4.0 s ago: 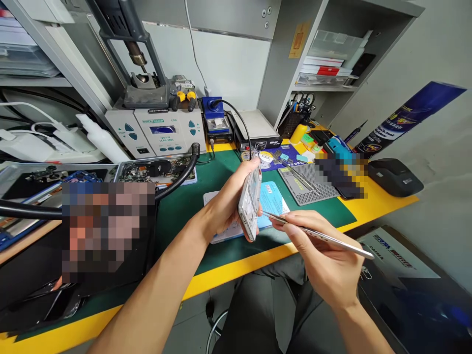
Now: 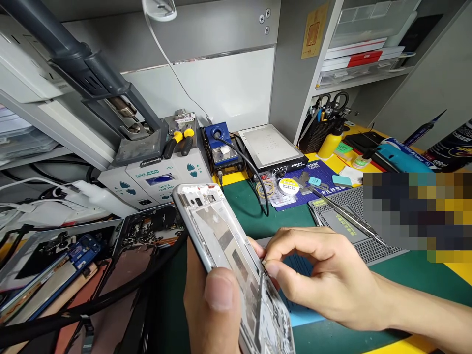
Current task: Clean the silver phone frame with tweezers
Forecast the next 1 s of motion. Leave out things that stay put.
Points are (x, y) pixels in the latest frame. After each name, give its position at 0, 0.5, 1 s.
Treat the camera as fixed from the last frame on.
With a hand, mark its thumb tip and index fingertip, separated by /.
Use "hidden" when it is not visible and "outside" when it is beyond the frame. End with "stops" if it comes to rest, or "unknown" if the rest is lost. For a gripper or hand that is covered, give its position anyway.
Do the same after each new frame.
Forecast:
right hand: (268, 271)/(270, 278) (267, 264)/(275, 273) (287, 271)/(277, 253)

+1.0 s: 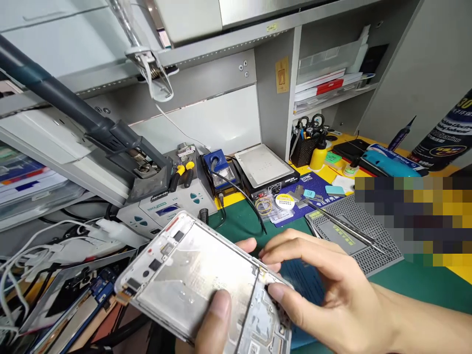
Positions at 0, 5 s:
silver phone frame: (210, 290) (220, 284)
left hand: (223, 286)/(226, 253) (230, 262)/(215, 241)
right hand: (275, 287)/(262, 272) (279, 262)/(272, 269)

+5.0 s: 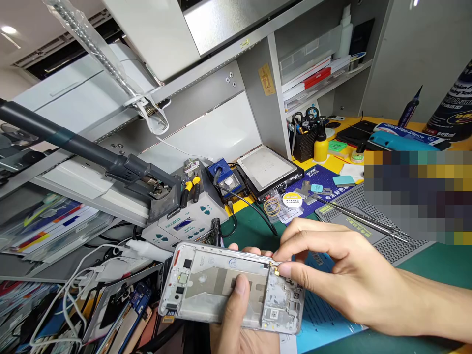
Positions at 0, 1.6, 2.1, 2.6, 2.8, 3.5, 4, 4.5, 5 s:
silver phone frame: (232, 289) hidden (230, 297) (228, 297) (228, 297) (241, 288) (242, 287) (247, 275) (254, 275)
right hand: (282, 265)/(277, 272) (289, 279)/(292, 277) (283, 277)/(289, 272) (279, 277)/(288, 275) (284, 280)/(289, 278) (290, 281)/(291, 281) (291, 280)/(292, 278) (283, 279)/(283, 275) (278, 280)/(286, 283)

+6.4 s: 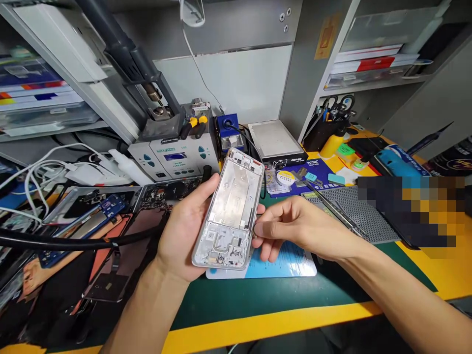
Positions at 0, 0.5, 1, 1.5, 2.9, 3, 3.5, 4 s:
left hand: (220, 175)/(258, 191) (223, 174)/(252, 189) (224, 175)/(254, 190) (219, 176)/(262, 201) (216, 175)/(270, 208) (217, 177)/(270, 211) (220, 177)/(271, 211) (219, 175)/(265, 191)
right hand: (247, 231)/(254, 247) (247, 235)/(255, 248) (245, 236)/(254, 250) (245, 243)/(253, 251) (245, 245)/(251, 254) (245, 245)/(252, 254) (246, 243)/(253, 254) (249, 239)/(252, 249)

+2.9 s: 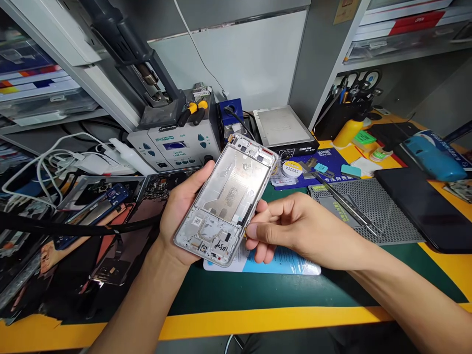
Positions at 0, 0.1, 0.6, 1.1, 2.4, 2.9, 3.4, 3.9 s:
silver phone frame: (227, 201) (227, 201) (227, 201) (215, 204) (216, 204) (211, 199) (189, 202) (196, 200)
metal tweezers with perforated handle: hidden hidden hidden hidden (374, 238) hidden (349, 263) (342, 257)
left hand: (212, 163)/(269, 201) (213, 166)/(269, 205) (217, 166)/(270, 205) (214, 164)/(264, 182) (198, 166)/(248, 181) (189, 165)/(236, 175) (150, 162)/(226, 168) (163, 160)/(229, 174)
right hand: (238, 241)/(247, 250) (238, 241)/(248, 250) (239, 239)/(249, 250) (241, 235)/(248, 245) (356, 209)/(365, 199) unknown

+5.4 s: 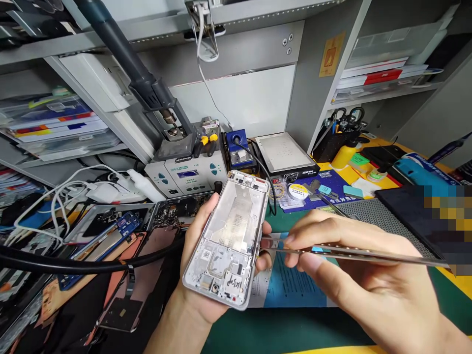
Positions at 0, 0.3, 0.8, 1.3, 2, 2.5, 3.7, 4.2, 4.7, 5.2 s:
silver phone frame: (228, 239) (233, 243) (239, 248) (246, 251) (249, 254) (250, 259) (248, 266) stops
metal tweezers with perforated handle: (354, 255) (360, 261) (355, 266) (359, 280) (357, 263) (351, 231) (322, 245) (313, 245) (312, 246) (310, 248)
left hand: (218, 199)/(257, 205) (226, 202)/(266, 208) (233, 201)/(270, 211) (243, 206)/(273, 217) (247, 208)/(281, 217) (248, 209)/(288, 230) (248, 212)/(293, 244) (245, 211)/(297, 252) (245, 211)/(292, 241) (244, 213)/(294, 241)
right hand: (296, 254)/(289, 260) (297, 262)/(292, 272) (296, 268)/(295, 281) (309, 285)/(288, 294) (303, 276)/(290, 287) (309, 256)/(311, 261) (302, 282)/(308, 270) (299, 278)/(304, 264) (300, 274)/(305, 261) (300, 273)/(307, 261)

